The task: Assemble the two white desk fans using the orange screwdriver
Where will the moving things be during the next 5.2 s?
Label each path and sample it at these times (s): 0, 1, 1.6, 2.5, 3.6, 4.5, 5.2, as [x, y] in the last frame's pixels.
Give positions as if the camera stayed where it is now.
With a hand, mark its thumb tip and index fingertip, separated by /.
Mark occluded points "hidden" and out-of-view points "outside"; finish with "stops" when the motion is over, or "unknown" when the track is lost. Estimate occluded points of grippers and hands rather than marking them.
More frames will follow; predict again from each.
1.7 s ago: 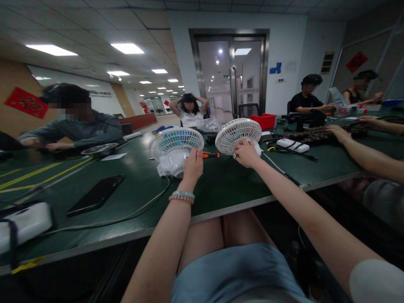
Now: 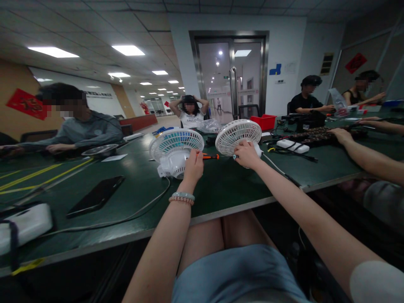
left hand: [200, 154]/[203, 154] [201, 153]/[202, 155] [201, 156]/[203, 154] [201, 155]/[204, 154] [206, 155]/[204, 154] [222, 172]/[220, 167] [227, 147]/[222, 141]

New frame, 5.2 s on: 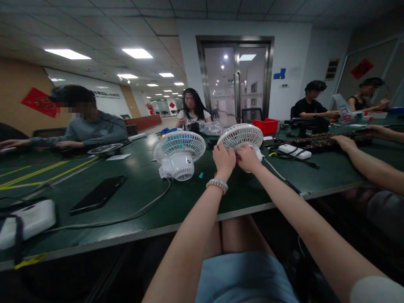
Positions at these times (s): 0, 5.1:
white desk fan: [241, 143] [250, 145]
left hand: [228, 150]/[224, 144] [244, 167]/[247, 160]
right hand: [236, 156]/[237, 157] [266, 147]/[268, 150]

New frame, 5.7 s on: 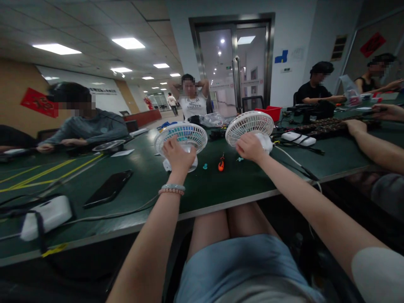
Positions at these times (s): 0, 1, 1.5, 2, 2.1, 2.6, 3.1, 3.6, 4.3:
white desk fan with blue blades: [182, 145] [187, 149] stops
small teal knob: [205, 167] hidden hidden hidden hidden hidden hidden [203, 157] [201, 161]
left hand: [194, 149]/[179, 138] [196, 163]/[164, 152] [197, 163]/[167, 151] [196, 162]/[178, 146] [196, 162]/[179, 146] [195, 162]/[180, 148] [195, 161]/[179, 149] [195, 161]/[177, 149] [195, 160]/[177, 151]
right hand: [237, 147]/[238, 148] [209, 171]/[204, 171] [209, 172]/[205, 172] [208, 173]/[205, 173] [209, 173]/[206, 173] [210, 173]/[207, 175] [209, 172]/[205, 173] [207, 158]/[201, 156] [204, 161]/[200, 161]

